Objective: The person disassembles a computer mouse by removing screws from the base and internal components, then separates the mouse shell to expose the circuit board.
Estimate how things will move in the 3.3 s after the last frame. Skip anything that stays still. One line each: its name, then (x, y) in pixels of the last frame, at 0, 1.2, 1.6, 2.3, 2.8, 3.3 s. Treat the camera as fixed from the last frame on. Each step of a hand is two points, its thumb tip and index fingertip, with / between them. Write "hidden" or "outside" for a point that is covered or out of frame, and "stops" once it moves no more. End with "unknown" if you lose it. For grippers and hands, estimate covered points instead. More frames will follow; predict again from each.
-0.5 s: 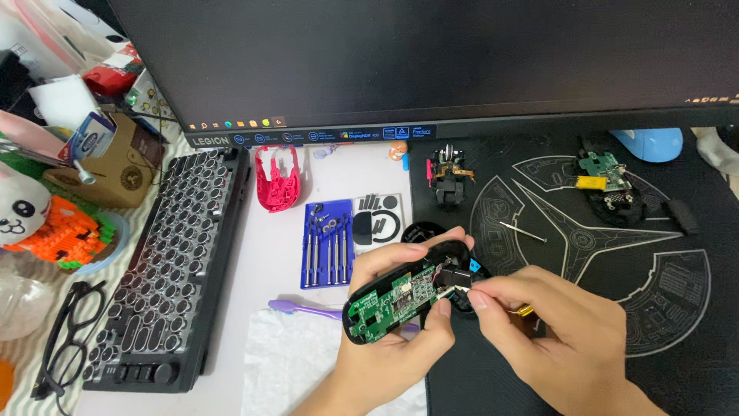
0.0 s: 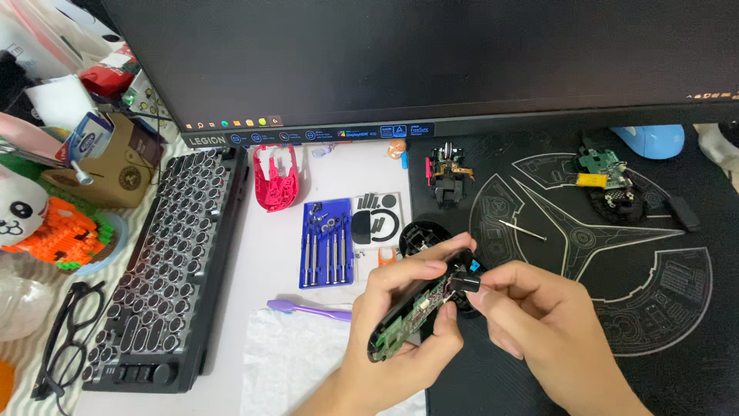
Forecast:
black mouse base with green circuit board: (418, 310) (407, 263) (412, 268) (416, 266) (407, 259) (401, 222)
left hand: (449, 306)/(438, 273) (452, 298)/(435, 230) (453, 305)/(443, 233) (453, 322)/(446, 241) (449, 298)/(427, 227) (433, 268)/(430, 246)
right hand: (474, 294)/(472, 305) (486, 295)/(476, 291) (482, 302)/(477, 304) (479, 306)/(470, 306) (465, 305)/(459, 284) (453, 324)/(456, 275)

